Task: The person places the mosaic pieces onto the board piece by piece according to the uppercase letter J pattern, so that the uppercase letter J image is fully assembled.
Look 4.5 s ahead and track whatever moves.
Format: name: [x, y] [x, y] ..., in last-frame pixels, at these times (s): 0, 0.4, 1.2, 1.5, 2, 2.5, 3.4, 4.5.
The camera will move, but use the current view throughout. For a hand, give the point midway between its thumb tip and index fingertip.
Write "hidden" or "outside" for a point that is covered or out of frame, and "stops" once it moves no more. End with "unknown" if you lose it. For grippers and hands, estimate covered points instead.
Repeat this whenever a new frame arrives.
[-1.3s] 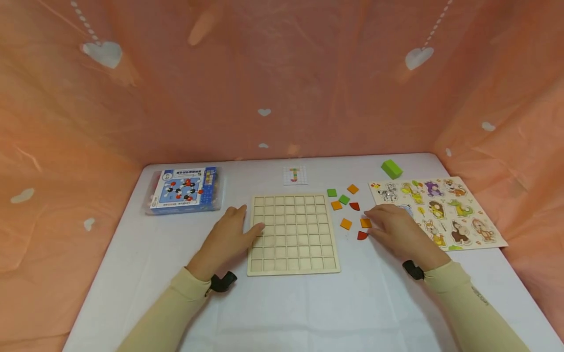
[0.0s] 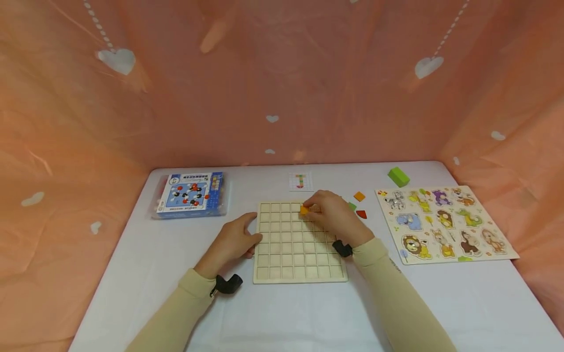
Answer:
orange square tile: [304, 210] [287, 214] stops
orange square tile: [360, 197] [360, 197] [360, 197] [360, 197] [360, 197] [360, 197] [359, 195] [307, 215]
right hand: [302, 213] [284, 215] [281, 217] [281, 217] [310, 199] [359, 191] [357, 197] [305, 216]

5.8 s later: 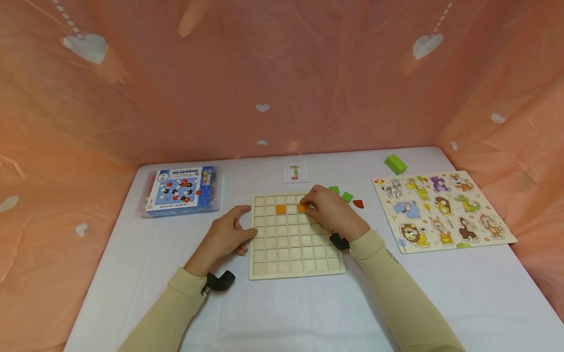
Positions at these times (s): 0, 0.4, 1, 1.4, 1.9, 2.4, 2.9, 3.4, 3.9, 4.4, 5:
green square tile: [347, 197] [347, 197] [347, 197] [347, 196] [347, 196] [346, 196] [333, 195] [294, 205] [291, 208] stops
right hand: [298, 208] [300, 207] [340, 192] [343, 197] [344, 198] [344, 198] [331, 195] [292, 207] [288, 210] stops

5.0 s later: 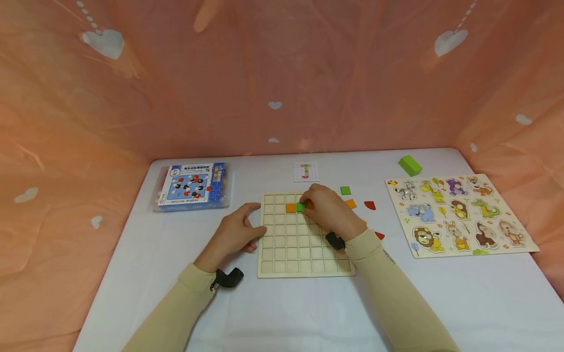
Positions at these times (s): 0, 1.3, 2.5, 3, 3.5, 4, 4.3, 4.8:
orange square tile: hidden hidden [359, 223] [359, 223] [336, 215] [303, 215] stops
right hand: [298, 208] [298, 208] [358, 227] [359, 226] [336, 217] [304, 215] stops

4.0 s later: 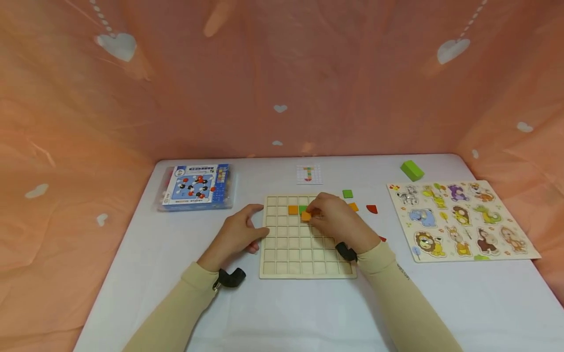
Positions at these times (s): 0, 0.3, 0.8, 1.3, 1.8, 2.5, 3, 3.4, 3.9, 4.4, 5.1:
green square tile: [347, 194] [347, 194] [347, 194] [347, 194] [347, 194] [347, 194] [347, 194] [347, 193] [347, 193] [337, 201] [307, 227]
right hand: [306, 217] [304, 219] [303, 221] [303, 221] [303, 220] [311, 213] [340, 196] [347, 191] [347, 193] [338, 202] [306, 229]

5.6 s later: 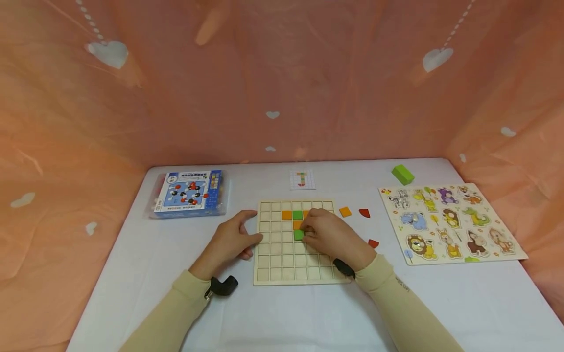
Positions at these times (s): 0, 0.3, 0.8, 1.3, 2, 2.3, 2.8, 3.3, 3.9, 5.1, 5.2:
orange square tile: [345, 211] [345, 211] [345, 211] [345, 211] [346, 211] [346, 211] [319, 228] [300, 244] stops
right hand: [300, 237] [300, 237] [300, 237] [327, 212] [344, 210] [344, 211] [316, 230] [300, 245] stops

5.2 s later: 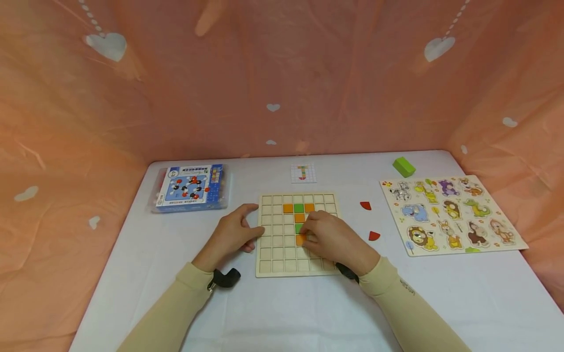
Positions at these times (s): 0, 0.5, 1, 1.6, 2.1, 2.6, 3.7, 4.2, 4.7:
red quarter-circle tile: [374, 236] [374, 236] [374, 236] [374, 235] [373, 235] [330, 234] [302, 251] stops
right hand: [300, 240] [302, 239] [336, 235] [370, 237] [367, 238] [326, 238] [300, 255] stops

